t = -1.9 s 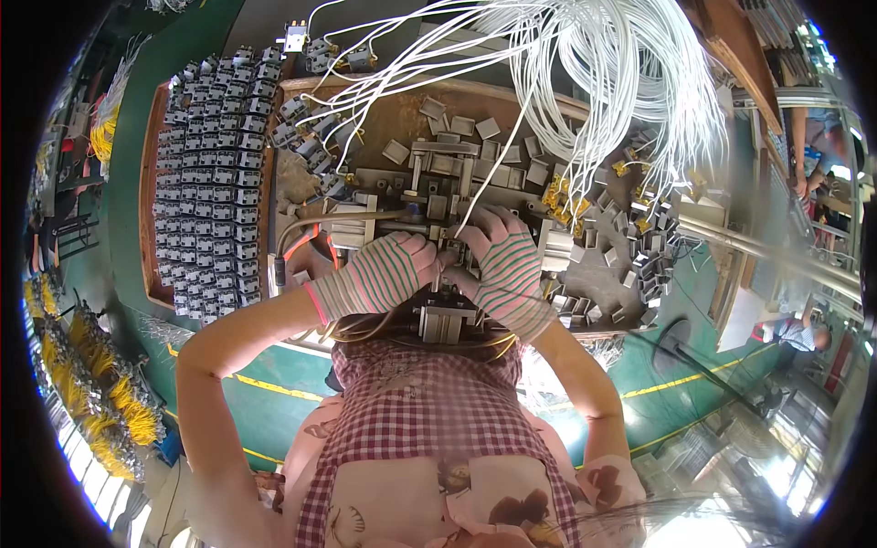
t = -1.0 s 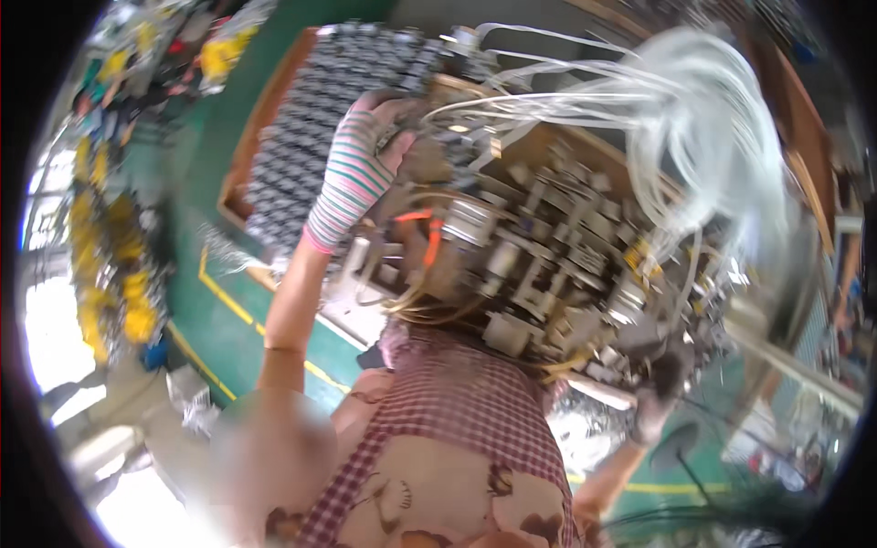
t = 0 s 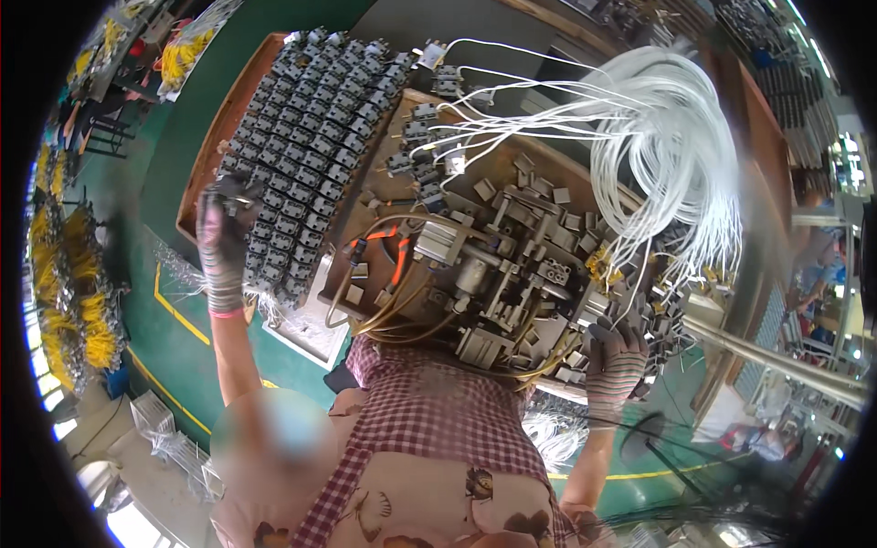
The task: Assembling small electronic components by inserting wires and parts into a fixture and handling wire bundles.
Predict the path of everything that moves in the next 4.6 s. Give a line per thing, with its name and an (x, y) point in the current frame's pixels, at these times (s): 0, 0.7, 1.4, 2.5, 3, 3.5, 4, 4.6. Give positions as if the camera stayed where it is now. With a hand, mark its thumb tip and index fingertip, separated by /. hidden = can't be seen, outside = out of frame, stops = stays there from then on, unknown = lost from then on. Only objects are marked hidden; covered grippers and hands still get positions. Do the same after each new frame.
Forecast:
white cable with yellow connector: (641, 274) (575, 279) (575, 293) (564, 242) (578, 240) hidden hidden hidden
gray switch housing: (236, 196) (502, 321) (499, 324) (503, 290) (522, 289) hidden hidden hidden
gray switch housing: hidden hidden hidden hidden hidden hidden (209, 210) (399, 266)
left hand: (210, 205)/(227, 178) (499, 361)/(515, 276) (491, 355)/(519, 289) (472, 302)/(497, 289) (524, 303)/(535, 264) (317, 157)/(318, 127) (205, 210)/(197, 196) (406, 297)/(410, 234)
right hand: (597, 338)/(597, 328) (503, 335)/(523, 304) (502, 336)/(537, 316) (504, 302)/(527, 265) (611, 266)/(625, 260) (629, 329)/(646, 314) (617, 325)/(610, 324) (609, 365)/(602, 333)

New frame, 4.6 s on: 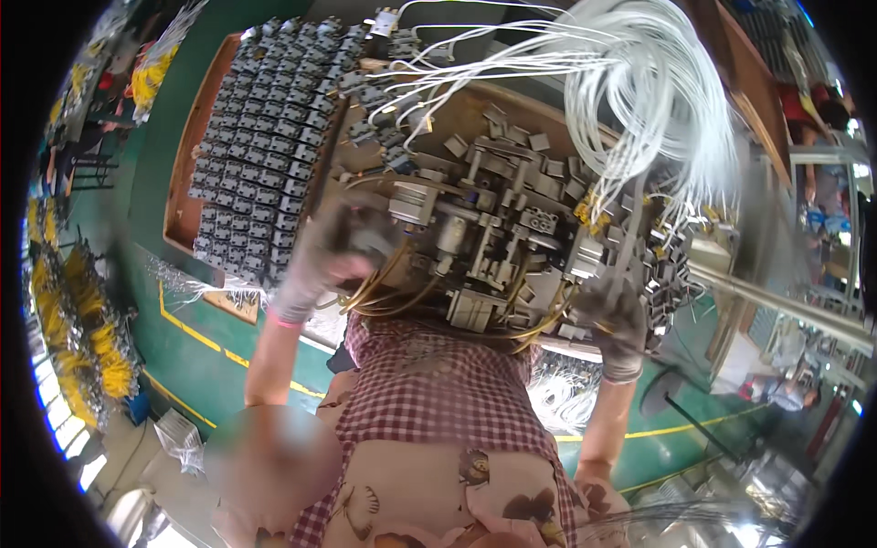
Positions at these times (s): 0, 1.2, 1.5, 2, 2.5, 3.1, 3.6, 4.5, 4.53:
white cable with yellow connector: (632, 233) (543, 216) (542, 195) (537, 182) (537, 180) (431, 68) hidden hidden hidden
white cable with yellow connector: hidden hidden hidden hidden hidden (641, 210) (621, 211) (566, 216) (561, 215)
gray switch housing: (367, 236) (487, 289) (503, 268) (493, 248) (488, 252) hidden hidden hidden hidden
gray switch housing: hidden hidden hidden hidden hidden hidden (186, 213) (497, 273) (497, 274)
left hand: (375, 266)/(377, 202) (493, 326)/(494, 250) (502, 272)/(496, 242) (464, 264)/(486, 245) (465, 261)/(486, 240) (359, 105)/(364, 79) (185, 209)/(186, 203) (490, 306)/(499, 228) (494, 308)/(504, 229)
right hand: (609, 319)/(600, 284) (491, 303)/(515, 255) (481, 301)/(510, 241) (493, 263)/(513, 219) (579, 215)/(592, 213) (621, 280)/(644, 240) (626, 275)/(630, 263) (509, 294)/(536, 247) (505, 293)/(532, 246)

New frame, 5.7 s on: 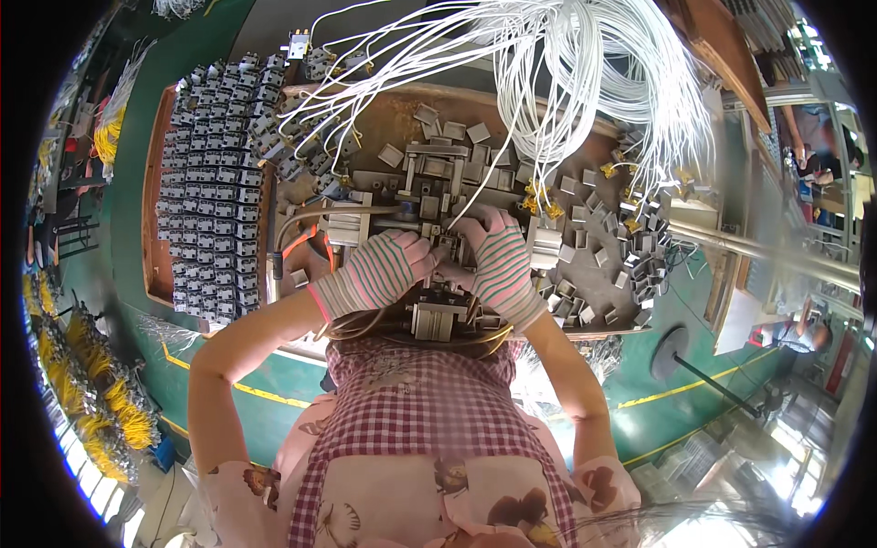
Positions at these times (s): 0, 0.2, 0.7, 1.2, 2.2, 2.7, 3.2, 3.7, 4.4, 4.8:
white cable with yellow connector: hidden hidden hidden (571, 196) (504, 220) (503, 214) (483, 206) (479, 180) (476, 178) (483, 173)
gray switch housing: hidden hidden hidden hidden (237, 237) (450, 277) (439, 287) (447, 258) (443, 257) (448, 248)
left hand: (421, 272)/(441, 249) (420, 269)/(438, 250) (453, 254)/(452, 214) (165, 213)/(157, 203) (219, 269)/(227, 207) (455, 320)/(454, 213) (448, 309)/(439, 251) (430, 274)/(428, 233) (418, 269)/(436, 249) (453, 259)/(453, 208)
right hand: (446, 266)/(456, 221) (475, 251)/(490, 211) (542, 199)/(548, 191) (585, 288)/(587, 259) (467, 302)/(476, 258) (452, 299)/(471, 254) (446, 309)/(458, 247) (450, 272)/(461, 222) (474, 245)/(489, 214) (595, 184)/(602, 179)

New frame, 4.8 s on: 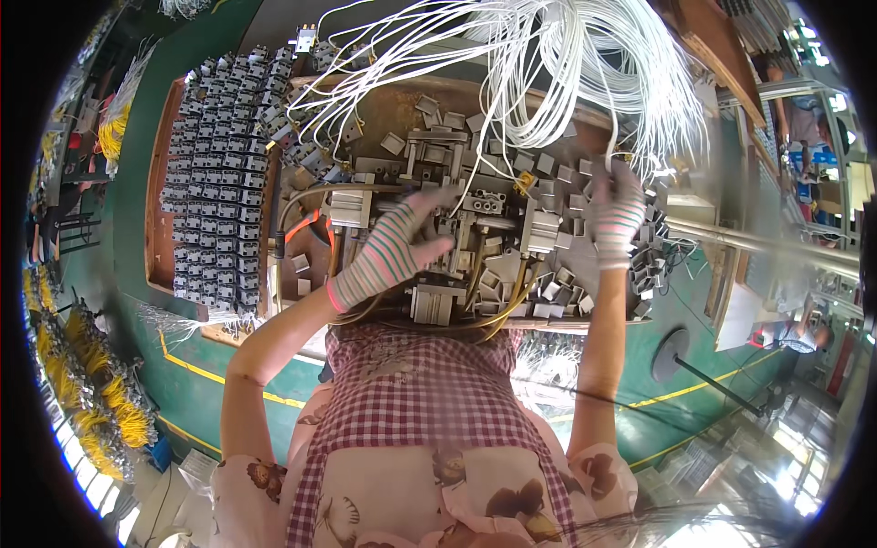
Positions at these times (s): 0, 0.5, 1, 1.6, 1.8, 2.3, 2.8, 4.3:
white cable with yellow connector: (611, 144) (600, 160) (586, 152) (532, 183) (499, 197) (480, 194) (484, 177) (337, 36)
gray switch housing: hidden hidden (164, 219) (276, 226) (441, 262) (442, 273) (446, 244) hidden
left hand: (450, 241)/(449, 191) (328, 99)/(327, 80) (162, 220)/(162, 211) (264, 257)/(268, 196) (438, 295)/(441, 223) (439, 286)/(439, 238) (421, 273)/(439, 243) (292, 93)/(287, 88)
right hand: (589, 171)/(596, 167) (574, 245)/(578, 232) (534, 268)/(533, 248) (473, 288)/(485, 238) (454, 284)/(470, 238) (441, 304)/(446, 238) (448, 265)/(450, 216) (554, 278)/(552, 254)

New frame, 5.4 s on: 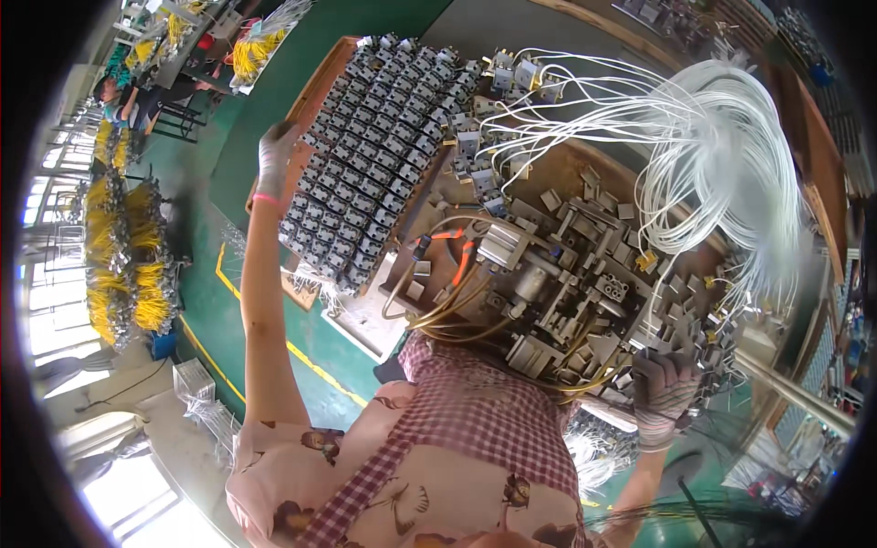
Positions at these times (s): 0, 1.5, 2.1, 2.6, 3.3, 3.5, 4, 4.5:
white cable with yellow connector: (654, 295) (599, 258) (595, 234) (588, 228) (596, 195) hidden hidden hidden
white cable with yellow connector: hidden hidden hidden hidden (675, 293) (673, 282) (683, 287) (618, 279)
gray switch housing: (290, 134) (554, 334) (564, 301) (558, 299) hidden hidden hidden hidden
gray switch housing: hidden hidden hidden hidden hidden hidden (289, 142) (565, 326)
left hand: (295, 126)/(292, 124) (547, 349)/(558, 304) (533, 312)/(557, 301) (530, 308)/(553, 298) (543, 253)/(548, 245) (333, 92)/(334, 81) (294, 135)/(292, 126) (550, 355)/(579, 291)
right hand: (637, 369)/(640, 361) (533, 372)/(568, 311) (557, 319)/(581, 277) (567, 313)/(591, 274) (648, 372)/(665, 342) (651, 362)/(657, 343) (645, 360)/(666, 342) (562, 345)/(593, 311)

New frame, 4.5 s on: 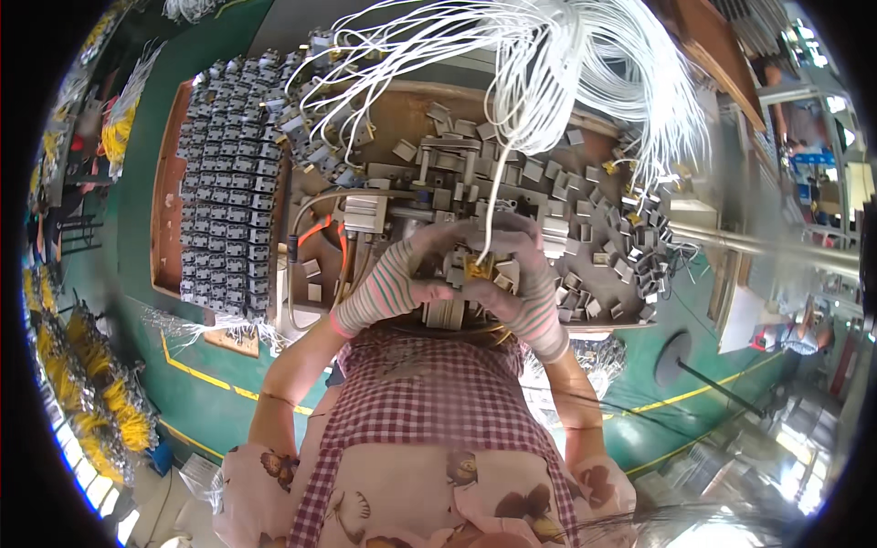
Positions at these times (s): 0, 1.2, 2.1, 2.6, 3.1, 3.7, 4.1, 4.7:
bundle of white cables: (514, 30) (514, 30) (514, 30) (514, 30) (514, 30) (521, 59) outside (790, 46)
white cable with yellow connector: (493, 199) (465, 166) (466, 162) (397, 74) hidden hidden hidden hidden
gray switch housing: (455, 267) (459, 243) (459, 239) hidden hidden hidden hidden hidden
left hand: (455, 302)/(461, 226) (434, 268)/(454, 241) (432, 224)/(441, 203) (353, 138)/(343, 140) (437, 33)/outside (466, 120)/(458, 82) (325, 28)/(310, 33) (261, 179)/outside
right hand: (463, 288)/(476, 240) (456, 262)/(463, 208) (554, 251)/(563, 236) (535, 219)/(564, 192) (520, 108)/(523, 94) (527, 109)/(514, 117) (355, 114)/(384, 59) unknown

